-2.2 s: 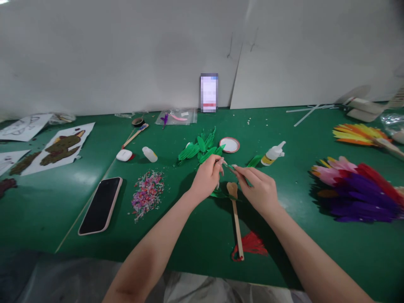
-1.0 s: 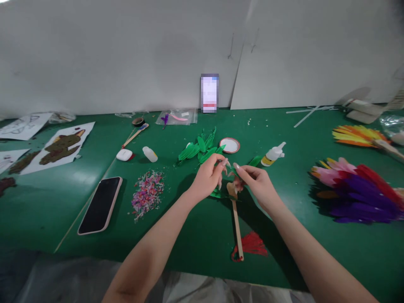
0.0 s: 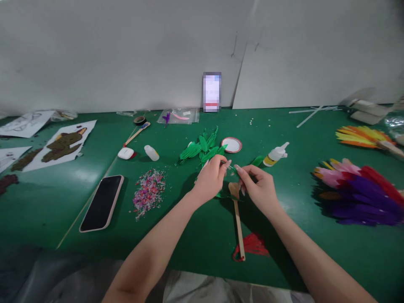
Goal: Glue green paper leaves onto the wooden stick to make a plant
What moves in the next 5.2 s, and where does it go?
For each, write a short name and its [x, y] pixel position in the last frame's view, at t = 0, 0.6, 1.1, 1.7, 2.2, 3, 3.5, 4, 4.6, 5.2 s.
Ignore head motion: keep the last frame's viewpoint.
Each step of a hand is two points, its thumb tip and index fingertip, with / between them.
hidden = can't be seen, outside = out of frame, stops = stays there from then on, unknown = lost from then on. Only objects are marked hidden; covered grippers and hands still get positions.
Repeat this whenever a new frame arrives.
left hand: [228, 164]/[229, 166] [231, 166]/[229, 166] [227, 162]/[228, 166] [233, 165]/[229, 157] [231, 165]/[227, 167] [227, 161]/[228, 166] [235, 165]/[229, 172] [230, 161]/[224, 175] [228, 170]/[221, 182] [231, 160]/[228, 174]

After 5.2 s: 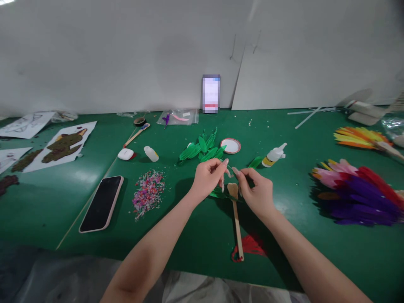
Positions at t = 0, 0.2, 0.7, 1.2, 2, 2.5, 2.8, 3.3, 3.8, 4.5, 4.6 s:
green feather-shaped leaf: [244, 177] [245, 175] [241, 174] [235, 217] [235, 236] [232, 234] [235, 229] stops
left hand: [229, 161]/[227, 174] [223, 158]/[222, 171] [177, 174]/[174, 181] [147, 186]/[146, 188] [219, 227]/[213, 224] [213, 220]/[212, 222] [218, 226]/[216, 219] [213, 219]/[216, 224] [216, 223]/[214, 222] stops
right hand: [236, 172]/[236, 179] [237, 171]/[237, 179] [236, 169]/[235, 177] [222, 218]/[227, 225] [228, 237]/[226, 237] [227, 236]/[226, 232] [230, 233]/[229, 232] [230, 234]/[229, 232] [229, 236]/[230, 233] [226, 236]/[225, 237] [226, 237]/[224, 236]

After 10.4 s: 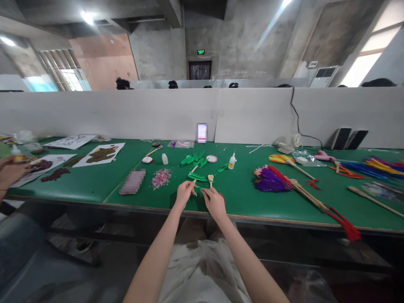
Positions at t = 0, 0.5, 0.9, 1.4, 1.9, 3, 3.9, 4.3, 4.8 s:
left hand: [196, 181]/[196, 187] [187, 178]/[189, 187] [178, 174]/[174, 172] [198, 181]/[197, 179] [194, 182]/[194, 181] stops

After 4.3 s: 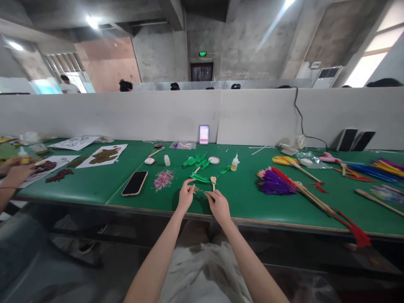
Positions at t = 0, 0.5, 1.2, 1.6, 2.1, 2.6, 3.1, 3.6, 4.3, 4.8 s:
left hand: [195, 185]/[194, 181] [196, 186]/[195, 182] [198, 186]/[195, 182] [197, 186]/[196, 182] [197, 186]/[195, 182] [197, 187]/[195, 184] [194, 188]/[195, 185] [200, 186]/[201, 188] [200, 188]/[199, 193] [198, 189]/[198, 195]

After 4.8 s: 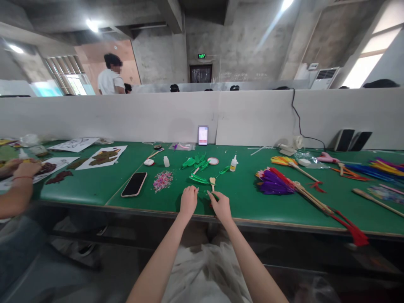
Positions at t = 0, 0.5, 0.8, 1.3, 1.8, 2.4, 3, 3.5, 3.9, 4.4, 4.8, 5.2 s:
green feather-shaped leaf: [214, 196] [213, 196] [214, 195] [213, 186] [211, 170] [220, 170] [209, 171] [211, 170] [213, 171] [232, 180] [230, 182] [215, 187]
left hand: [197, 189]/[198, 195] [194, 189]/[196, 193] [195, 188]/[196, 193] [196, 182]/[196, 189] [193, 179]/[193, 183] [182, 177]/[181, 182] [202, 180]/[202, 180] [208, 176]/[209, 187] [207, 177]/[211, 198] [221, 192]/[223, 221] [222, 196]/[223, 222] [214, 195]/[218, 212]
right hand: [209, 192]/[208, 195] [209, 192]/[207, 195] [210, 192]/[208, 196] [207, 183]/[207, 187] [204, 169]/[207, 177] [215, 168]/[217, 175] [204, 171]/[204, 176] [209, 167]/[214, 174] [222, 176]/[215, 173] [226, 190]/[223, 197] [224, 189]/[223, 193] [236, 175]/[227, 174]

